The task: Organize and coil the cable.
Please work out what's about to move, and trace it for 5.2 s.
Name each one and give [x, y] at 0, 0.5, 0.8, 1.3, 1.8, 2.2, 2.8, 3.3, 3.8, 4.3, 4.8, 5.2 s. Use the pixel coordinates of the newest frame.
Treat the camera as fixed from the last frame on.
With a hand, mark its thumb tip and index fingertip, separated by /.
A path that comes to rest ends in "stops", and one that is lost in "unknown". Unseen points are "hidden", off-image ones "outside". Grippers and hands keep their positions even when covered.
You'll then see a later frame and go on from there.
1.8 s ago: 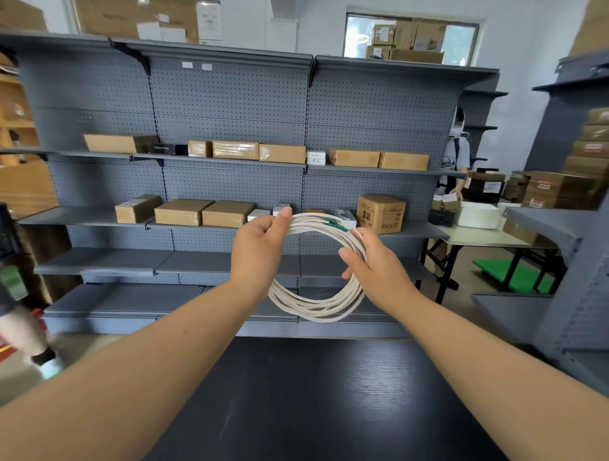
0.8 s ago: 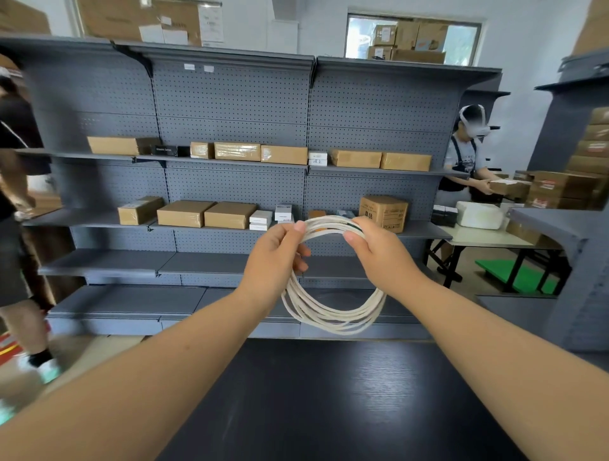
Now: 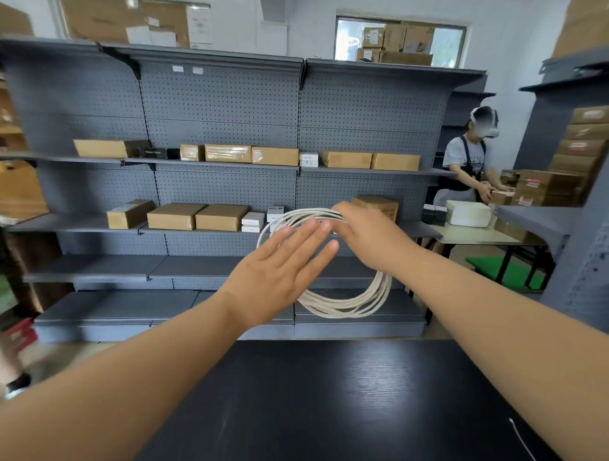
coiled white cable: [328, 264] [322, 279] [323, 283] [311, 276] [311, 273] [310, 276] [310, 274] [317, 272] [319, 273] [320, 273] [317, 286] [317, 279]
left hand: [307, 260]/[331, 232] [291, 267]/[308, 214] [291, 263]/[303, 221] [269, 281]/[281, 266] [277, 296]/[282, 277] [274, 308]/[278, 284] [308, 296]/[298, 262] [282, 293]/[301, 242] [303, 296]/[312, 245] [292, 270]/[301, 259] [283, 298]/[292, 285] [277, 283]/[287, 272]
right hand: [324, 218]/[332, 223] [312, 248]/[332, 254] [310, 256]/[329, 258] [298, 305]/[320, 265] [306, 297]/[319, 256] [341, 297]/[334, 283] [351, 269]/[338, 262] [362, 266]/[350, 258] [350, 267]/[340, 259] [344, 269]/[335, 261] [337, 287]/[334, 279] [342, 285]/[331, 262]

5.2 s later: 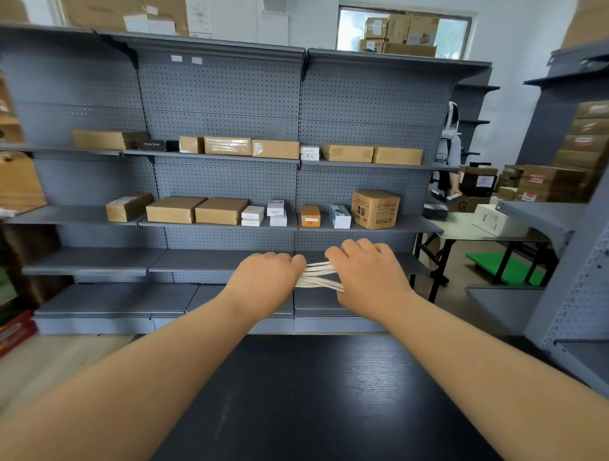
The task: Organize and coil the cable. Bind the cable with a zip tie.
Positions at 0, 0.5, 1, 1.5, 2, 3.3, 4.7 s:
coiled white cable: [318, 275] [315, 281] [311, 278] [307, 289] [297, 298] [359, 366] [448, 408]
left hand: [277, 278]/[287, 267] [279, 278]/[286, 267] [273, 271]/[280, 263] [275, 285]/[281, 278] [275, 293]/[275, 292] [338, 358]/[339, 347] [430, 403]/[428, 396]
right hand: [343, 281]/[332, 258] [334, 283]/[334, 271] [346, 280]/[338, 274] [342, 298]/[333, 278] [349, 336]/[329, 314] [362, 377]/[375, 349] outside

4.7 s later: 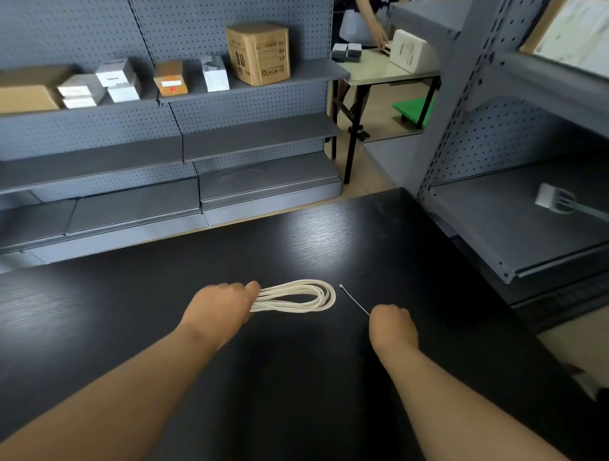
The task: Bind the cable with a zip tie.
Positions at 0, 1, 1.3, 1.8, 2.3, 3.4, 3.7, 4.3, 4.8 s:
coiled white cable: [271, 298] [170, 332] [178, 345] [187, 350] [190, 352] [188, 352] [187, 350] [192, 350] [192, 350]
white zip tie: [362, 307] [175, 325] [174, 341] [170, 349] [154, 363] [147, 367] [164, 355] [157, 351] [160, 349]
left hand: [247, 300]/[248, 292] [148, 346]/[147, 340] [157, 358]/[159, 351] [168, 362]/[168, 355] [168, 363]/[173, 353] [168, 362]/[171, 354] [170, 362]/[171, 355] [174, 361]/[174, 353] [174, 360]/[176, 351]
right hand: [389, 320]/[381, 315] [210, 347]/[206, 344] [204, 363]/[198, 361] [203, 368]/[198, 370] [188, 382]/[180, 376] [183, 373]/[172, 363] [194, 362]/[189, 356] [178, 357]/[181, 350] [185, 351]/[183, 347]

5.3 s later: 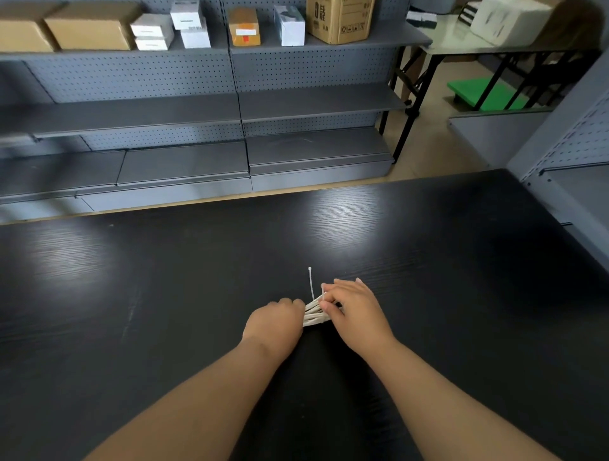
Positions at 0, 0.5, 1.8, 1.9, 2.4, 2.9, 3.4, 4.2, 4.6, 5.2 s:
coiled white cable: [313, 313] [312, 315] [309, 320] [310, 320] [308, 321] [303, 321] stops
white zip tie: [314, 299] [319, 305] [314, 311] [314, 310] [313, 308] [301, 301] [304, 308] stops
left hand: [293, 316]/[294, 307] [297, 314]/[296, 303] [296, 294]/[287, 306] [295, 293]/[287, 303] [288, 291]/[286, 297] [292, 290]/[295, 292] [291, 289]/[296, 293] [295, 293]/[302, 295] [299, 298]/[306, 301] [295, 301]/[304, 303]
right hand: [322, 297]/[320, 299] [323, 299]/[321, 304] [318, 307]/[318, 312] [318, 307]/[317, 311] [315, 301]/[314, 306] [306, 295]/[303, 298] [303, 305]/[298, 306] [301, 306]/[299, 305] [296, 295]/[302, 308] [300, 301]/[297, 301]

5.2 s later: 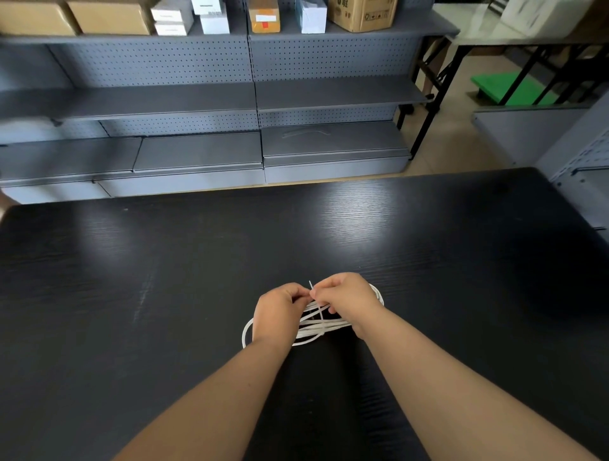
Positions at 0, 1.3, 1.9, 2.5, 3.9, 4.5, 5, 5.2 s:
coiled white cable: [313, 319] [313, 312] [315, 308] [316, 311] [316, 306] [313, 306] [308, 308] [303, 309]
white zip tie: [318, 306] [319, 298] [319, 295] [320, 299] [322, 278] stops
left hand: [308, 294]/[317, 297] [326, 308]/[318, 293] [326, 318]/[318, 288] [318, 281]/[320, 285] [324, 311]/[318, 310] [313, 309]/[308, 313] [302, 300]/[311, 293] [265, 295]/[282, 291]
right hand: [313, 294]/[310, 294] [315, 270]/[315, 274] [318, 267]/[314, 268] [315, 269]/[313, 271] [324, 244]/[321, 246] [322, 248]/[318, 250] [331, 318]/[325, 275] [334, 310]/[323, 272]

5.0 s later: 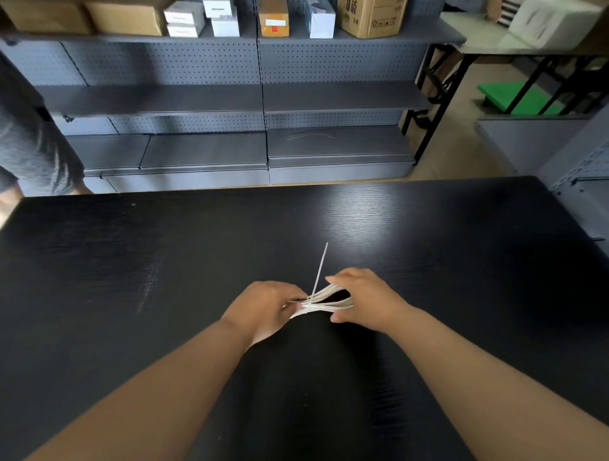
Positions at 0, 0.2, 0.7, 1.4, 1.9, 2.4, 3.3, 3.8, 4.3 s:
left hand: [301, 297]/[310, 291] [265, 291]/[282, 287] [229, 331]/[245, 332] [260, 325]/[256, 331] [266, 306]/[268, 310] [266, 299]/[269, 303] [266, 292]/[270, 296] [263, 317]/[271, 311] [270, 298]/[272, 296]

